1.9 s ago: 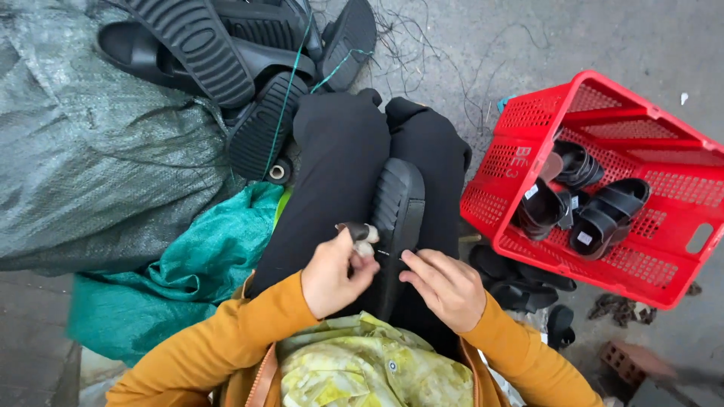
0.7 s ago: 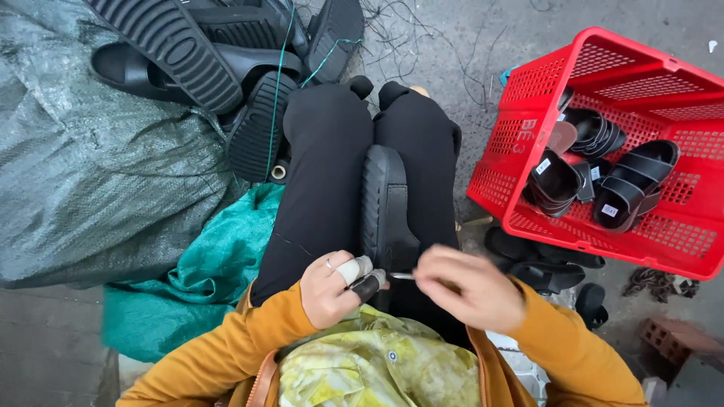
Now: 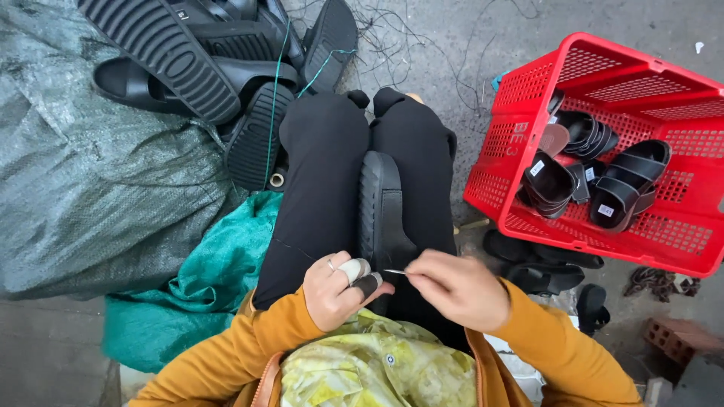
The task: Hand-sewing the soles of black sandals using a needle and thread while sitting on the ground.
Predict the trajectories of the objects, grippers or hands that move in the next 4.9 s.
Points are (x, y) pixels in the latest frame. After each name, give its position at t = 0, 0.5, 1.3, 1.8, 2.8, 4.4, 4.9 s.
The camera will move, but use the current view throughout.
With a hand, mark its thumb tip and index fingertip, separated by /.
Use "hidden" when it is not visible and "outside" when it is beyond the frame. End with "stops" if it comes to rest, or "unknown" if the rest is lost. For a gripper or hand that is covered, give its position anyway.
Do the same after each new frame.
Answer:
black sandal with ribbed sole: (385, 226) (381, 227) (376, 208) (371, 211) (359, 219) (383, 209) (382, 210)
wooden-handled sewing awl: (409, 274) (426, 269) (425, 241) (398, 240) (407, 249) (633, 269) (426, 271)
black sewing thread: (296, 250) (300, 229) (307, 196) (303, 210) hidden hidden hidden
left hand: (393, 286)/(377, 280) (371, 266)/(371, 273) (383, 255)/(374, 191) (381, 269)/(378, 200) (372, 284)/(361, 270) (384, 277)/(376, 258) (366, 246)/(383, 252)
right hand: (434, 281)/(429, 269) (418, 276)/(406, 242) (422, 249)/(394, 231) (405, 252)/(393, 236) (405, 260)/(399, 242) (590, 259)/(600, 234) (428, 267)/(416, 250)

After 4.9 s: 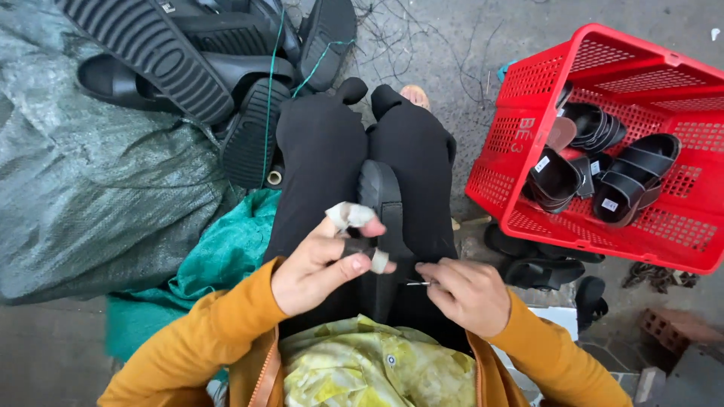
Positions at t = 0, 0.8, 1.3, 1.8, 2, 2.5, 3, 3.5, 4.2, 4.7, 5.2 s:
black sandal with ribbed sole: (385, 232) (392, 249) (392, 249) (392, 249) (392, 249) (392, 249) (392, 249) (382, 242) (382, 245) (381, 239) (380, 235)
wooden-handled sewing awl: (430, 284) outside (488, 298) (439, 301) (439, 317) (522, 334) (557, 260) (450, 284) (435, 253) stops
black sewing thread: hidden hidden (295, 243) (327, 249) (334, 251) (453, 234) hidden hidden (306, 205) (309, 201) (311, 200)
left hand: (367, 265)/(385, 270) (356, 264)/(377, 266) (410, 319)/(413, 274) (439, 299)/(433, 277) (442, 303)/(441, 280) (405, 367)/(434, 279) (329, 273)/(358, 249) (340, 166)/(370, 185) (387, 268)/(371, 205) (392, 270)/(377, 205) (395, 274)/(379, 206)
right hand: (433, 279)/(420, 262) (628, 224)/(638, 198) (496, 243)/(463, 254) (458, 282)/(430, 248) (433, 321)/(450, 262) (497, 304)/(512, 287) (513, 247)/(518, 214) (417, 276)/(408, 270) (424, 261)/(401, 239) (438, 255)/(395, 237) (433, 256)/(398, 238)

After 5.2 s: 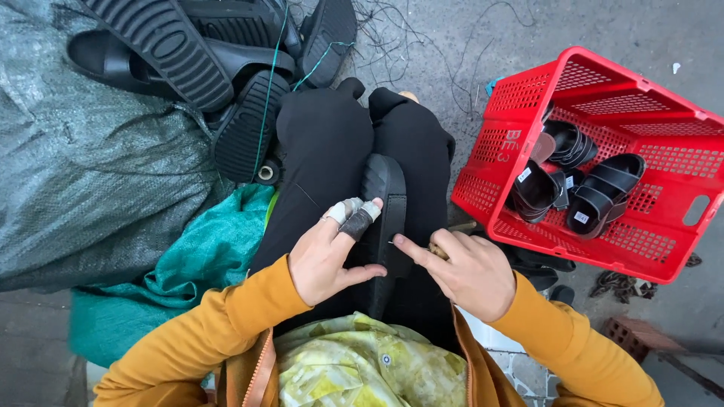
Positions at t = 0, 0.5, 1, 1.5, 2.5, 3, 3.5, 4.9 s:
black sandal with ribbed sole: (385, 231) (385, 230) (375, 235) (365, 234) (366, 238) (380, 224) (387, 216) (373, 230)
wooden-handled sewing awl: (433, 250) (434, 248) (420, 250) (415, 251) (416, 254) (412, 257) (422, 259) (406, 244)
left hand: (390, 272)/(377, 204) (388, 272)/(377, 204) (384, 271)/(376, 208) (390, 278)/(378, 209) (365, 260)/(366, 240) (381, 286)/(374, 284) (376, 254)/(365, 243) (381, 270)/(360, 242)
right hand: (427, 255)/(394, 237) (430, 254)/(393, 236) (418, 253)/(389, 237) (409, 262)/(397, 241) (413, 260)/(399, 243) (432, 269)/(418, 259) (424, 258)/(415, 229) (398, 254)/(392, 232)

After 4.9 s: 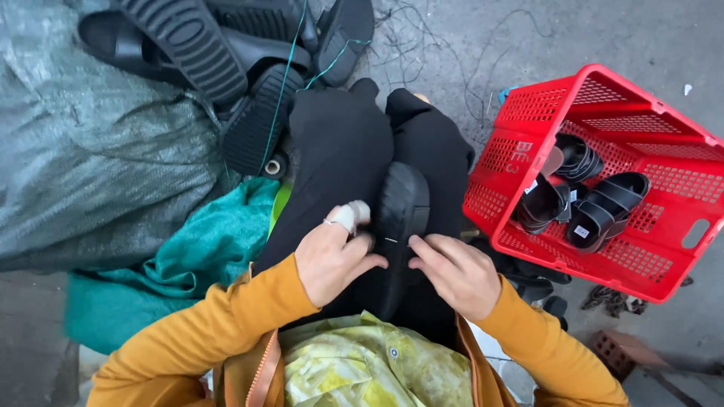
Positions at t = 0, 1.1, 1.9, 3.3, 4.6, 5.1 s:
wooden-handled sewing awl: (420, 248) (417, 270) (452, 277) (414, 239) (445, 273) (443, 232)
black sewing thread: hidden (325, 238) hidden hidden hidden (362, 202)
left hand: (393, 273)/(373, 243) (400, 288)/(391, 279) (413, 128)/(412, 158) (381, 253)/(381, 239) (394, 208)/(403, 221) (325, 126)/(322, 108)
right hand: (410, 257)/(407, 235) (447, 276)/(432, 256) (426, 261)/(413, 253) (407, 247)/(406, 226) (426, 263)/(418, 258) (435, 241)/(411, 218)

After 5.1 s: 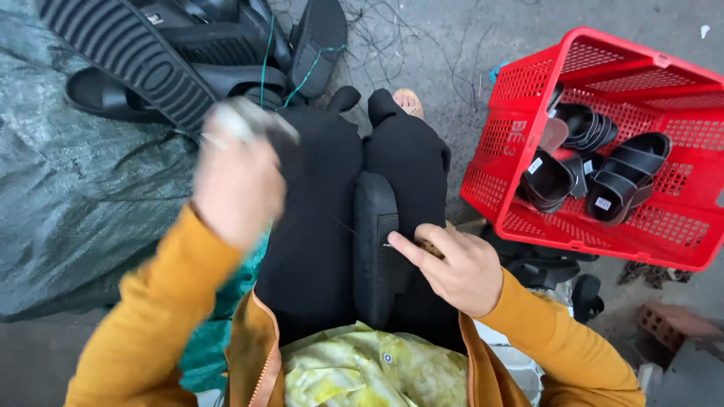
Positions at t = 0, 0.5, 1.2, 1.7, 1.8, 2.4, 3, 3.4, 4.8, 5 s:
wooden-handled sewing awl: (427, 246) (397, 243) (464, 239) (607, 269) (545, 263) (410, 250) (405, 233) (406, 236) (410, 259) (602, 240)
black sewing thread: (342, 224) hidden hidden (287, 238) hidden hidden hidden hidden (303, 237) (428, 234)
left hand: (295, 153)/(290, 135) (377, 258)/(366, 218) (389, 259)/(391, 228) (379, 285)/(371, 269) (378, 276)/(361, 247) (314, 100)/(309, 120) (381, 249)/(368, 208) (372, 269)/(359, 262) (380, 293)/(374, 276) (375, 278)/(375, 259)
right hand: (420, 256)/(393, 235) (396, 245)/(382, 233) (456, 262)/(442, 263) (542, 293)/(534, 256) (496, 280)/(516, 232) (413, 244)/(393, 232) (405, 235)/(383, 220) (402, 244)/(392, 223) (427, 261)/(415, 254) (552, 244)/(554, 234)

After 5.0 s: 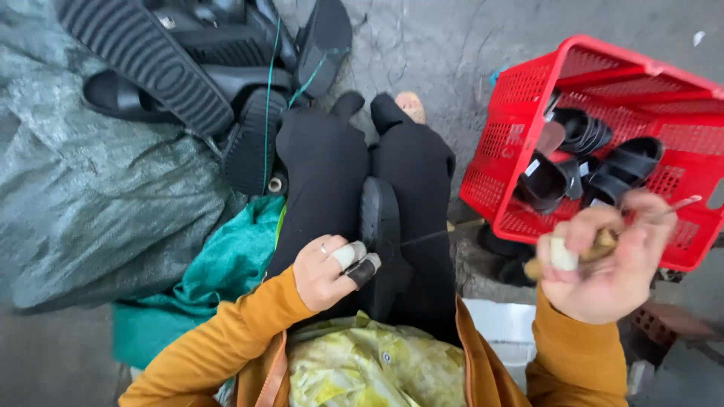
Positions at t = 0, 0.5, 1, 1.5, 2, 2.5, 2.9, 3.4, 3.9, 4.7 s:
wooden-handled sewing awl: (600, 244) (443, 280) (431, 240) (424, 236) (401, 235) (410, 243) (428, 246) (417, 245) (412, 241) (430, 266)
black sewing thread: (428, 236) (387, 225) (353, 215) (308, 206) hidden hidden hidden hidden hidden hidden
left hand: (376, 280)/(376, 261) (375, 224)/(390, 229) (307, 134)/(306, 132) (384, 253)/(371, 203) (384, 254)/(373, 207) (370, 266)/(363, 255) (378, 248)/(363, 239) (371, 278)/(378, 262) (382, 253)/(377, 250) (358, 200)/(375, 208)
right hand: (550, 247)/(552, 238) (420, 272)/(412, 264) (426, 246)/(401, 226) (423, 241)/(391, 223) (401, 244)/(386, 228) (402, 255)/(394, 231) (429, 251)/(405, 231) (419, 254)/(404, 246) (413, 246)/(399, 233) (410, 254)/(399, 249)

